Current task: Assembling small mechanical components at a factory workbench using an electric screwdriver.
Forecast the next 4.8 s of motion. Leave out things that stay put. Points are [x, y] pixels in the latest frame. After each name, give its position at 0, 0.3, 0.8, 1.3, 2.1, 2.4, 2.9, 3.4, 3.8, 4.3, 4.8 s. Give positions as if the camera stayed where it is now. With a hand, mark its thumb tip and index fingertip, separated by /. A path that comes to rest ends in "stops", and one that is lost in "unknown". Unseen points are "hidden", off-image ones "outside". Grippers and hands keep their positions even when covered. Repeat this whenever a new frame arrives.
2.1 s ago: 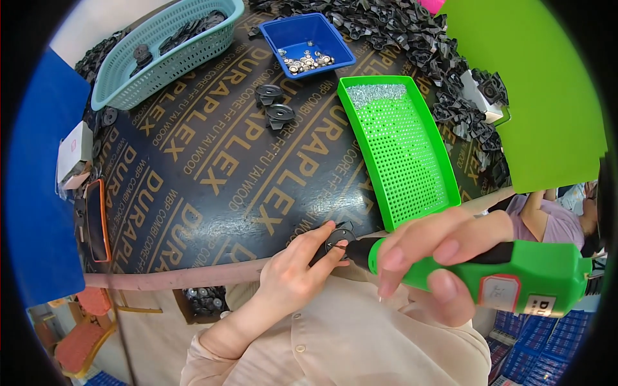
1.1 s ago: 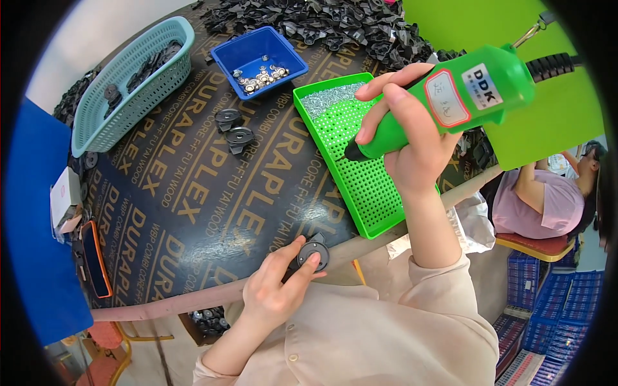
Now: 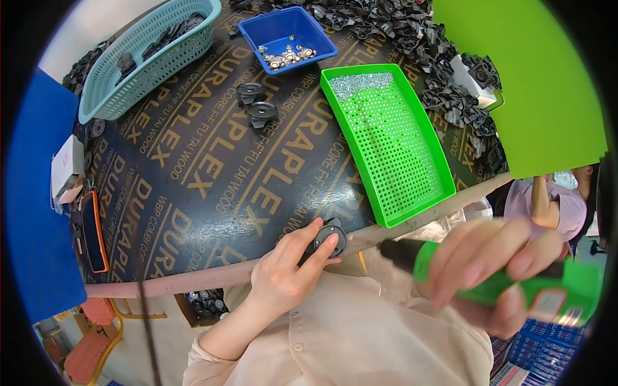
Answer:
green electric screwdriver: [492, 280] [471, 288] [458, 297] [494, 253] [513, 130] [468, 78] [464, 76] [487, 255] [470, 272] [465, 76] [458, 72]
black disc and bracket assembly: [329, 239] [330, 240] [331, 240] [206, 320] hidden hidden hidden hidden hidden hidden hidden
black disc and bracket assembly: [262, 114] [262, 114] [262, 114] [262, 114] [307, 198] [321, 237] [329, 238] stops
left hand: [328, 257]/[334, 236] [328, 255]/[333, 236] [329, 257]/[334, 238] [216, 337]/[205, 313] [291, 218]/[305, 202] [317, 261]/[320, 242] [332, 260]/[334, 235] [334, 256]/[333, 237] [332, 256]/[331, 237] [335, 254]/[335, 237] [336, 255]/[336, 239]
right hand: [506, 303]/[524, 264] [449, 301]/[467, 265] [410, 311]/[432, 279] [500, 257]/[507, 224] [508, 100]/[500, 85] [439, 55]/[435, 51] [435, 52]/[434, 47] [461, 257]/[487, 221] [419, 268]/[435, 238] [438, 51]/[436, 42] [429, 51]/[426, 44]

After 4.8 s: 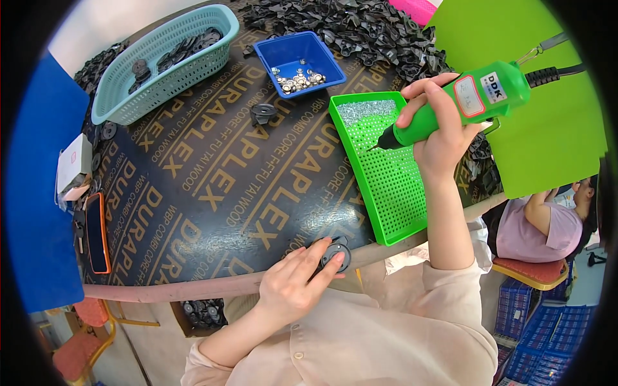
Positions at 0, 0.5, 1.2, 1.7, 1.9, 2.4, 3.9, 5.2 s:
green electric screwdriver: [456, 104] [490, 220] [454, 284] [470, 261] [477, 125] [452, 100] [497, 284] [478, 116]
black disc and bracket assembly: [335, 256] [339, 256] [337, 255] [336, 255] [335, 255] [336, 255] [281, 295] hidden
black disc and bracket assembly: [262, 114] [262, 114] [262, 114] [262, 114] [262, 114] [262, 114] [262, 114] [331, 258]
left hand: [338, 270]/[339, 254] [342, 272]/[341, 253] [340, 269]/[337, 254] [340, 270]/[338, 254] [339, 268]/[338, 253] [339, 268]/[339, 253] [287, 314]/[283, 293] [330, 276]/[337, 255]
right hand: [430, 85]/[429, 78] [513, 204]/[513, 171] [419, 294]/[433, 259] [465, 266]/[470, 228] [462, 98]/[451, 86] [427, 81]/[425, 75] [505, 301]/[515, 267] [462, 94]/[460, 89]

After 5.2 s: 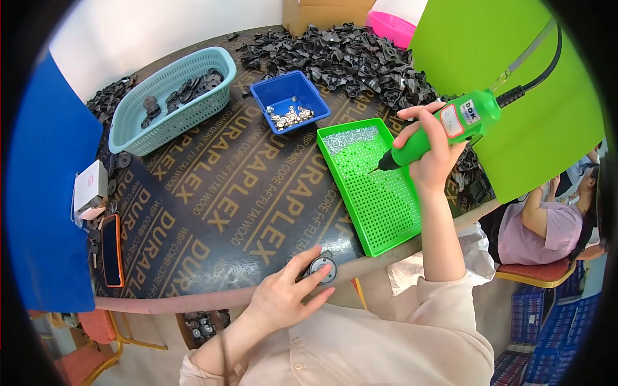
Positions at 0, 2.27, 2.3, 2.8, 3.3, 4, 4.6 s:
green electric screwdriver: [442, 128] [428, 124] [428, 124] [423, 123] [454, 169] [395, 276] [424, 119]
right hand: [424, 111]/[423, 108] [412, 107]/[406, 103] [411, 107]/[405, 103] [405, 108]/[400, 106] [469, 139]/[451, 118] [360, 291]/[362, 261] [408, 102]/[397, 101]

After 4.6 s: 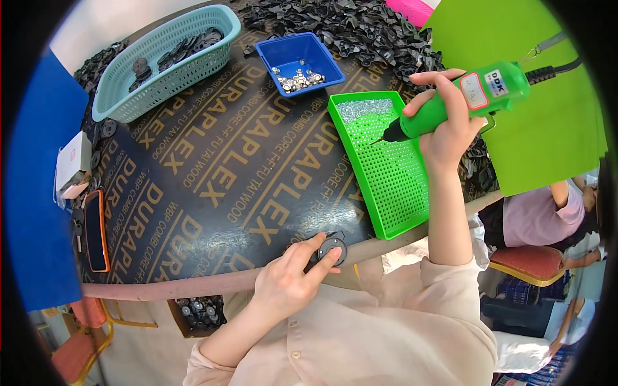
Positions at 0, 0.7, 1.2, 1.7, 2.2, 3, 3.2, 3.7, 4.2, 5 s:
green electric screwdriver: [459, 100] [450, 97] [499, 199] [454, 279] [479, 233] [477, 166] [476, 158] [534, 166] [497, 137] [505, 139]
left hand: [323, 265]/[338, 249] [331, 267]/[337, 248] [334, 267]/[338, 248] [333, 268]/[337, 248] [327, 268]/[330, 250] [214, 320]/[197, 295] [217, 334]/[207, 299] [226, 335]/[219, 305] [221, 323]/[216, 300] [374, 244]/[379, 228]
right hand: [444, 79]/[431, 76] [432, 78]/[429, 75] [533, 183]/[525, 150] [438, 278]/[447, 250] [482, 253]/[487, 167] [413, 208]/[452, 167] [409, 207]/[445, 172] [458, 177]/[481, 164] [447, 164]/[466, 156] [466, 184]/[476, 171]

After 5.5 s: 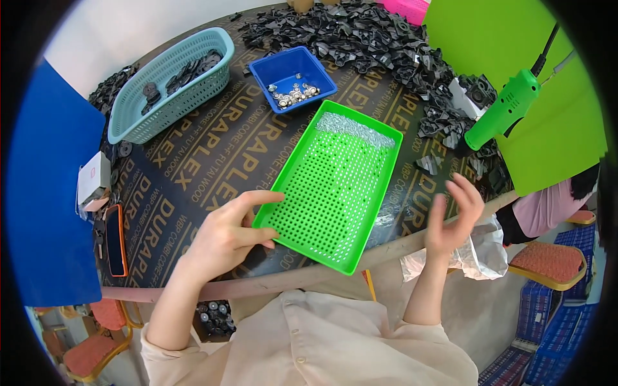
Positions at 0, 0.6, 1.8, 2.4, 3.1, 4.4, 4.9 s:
green perforated screw tray: [330, 183] [326, 175] [372, 151] stops
handful of black plastic discs: hidden hidden hidden hidden [207, 73] [216, 70] [204, 59]
left hand: [266, 238]/[272, 232] [244, 198]/[249, 183] [303, 255]/[261, 174] [224, 292]/[220, 226] [213, 62]/[198, 48] [226, 73]/[224, 57] [210, 64]/[209, 53]
right hand: [445, 194]/[455, 181] [371, 214]/[376, 190] [452, 224]/[402, 166] [257, 369]/[207, 282] [298, 251]/[305, 245] [300, 244]/[303, 242] [301, 240]/[301, 238]

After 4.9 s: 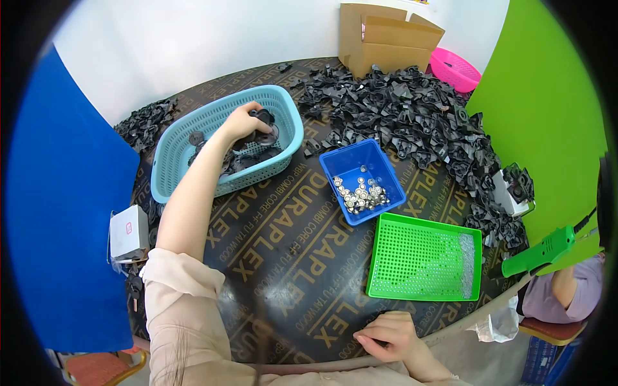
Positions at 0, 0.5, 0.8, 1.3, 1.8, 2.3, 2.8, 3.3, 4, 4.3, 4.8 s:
handful of black plastic discs: [261, 125] [326, 280] [354, 313] [344, 316] stops
black plastic disc: hidden hidden hidden [303, 308] [295, 314] [298, 286] [316, 288] [303, 278] [289, 277] [301, 281] [314, 285]
small round metal insert: hidden hidden hidden hidden hidden [369, 174] [319, 284] [303, 274] [288, 278] [300, 280] [314, 281]
black plastic bracket: hidden hidden hidden hidden hidden hidden hidden hidden hidden [415, 110] [431, 116]
left hand: [268, 131]/[265, 115] [328, 287]/[329, 261] [360, 325]/[362, 300] [305, 293]/[300, 268] [301, 313]/[301, 280] [295, 270]/[303, 266] [304, 285]/[312, 272] [285, 267]/[301, 263] [271, 268]/[286, 265] [284, 271]/[300, 267] [296, 275]/[310, 270]
right hand: [360, 336]/[361, 335] [377, 326]/[374, 329] [410, 311]/[407, 306] [356, 202]/[347, 184] [359, 184]/[360, 177] [372, 180]/[377, 176] [327, 288]/[330, 282] [379, 153]/[387, 133] [405, 94]/[414, 88] [410, 117]/[416, 105] [432, 125]/[439, 122]

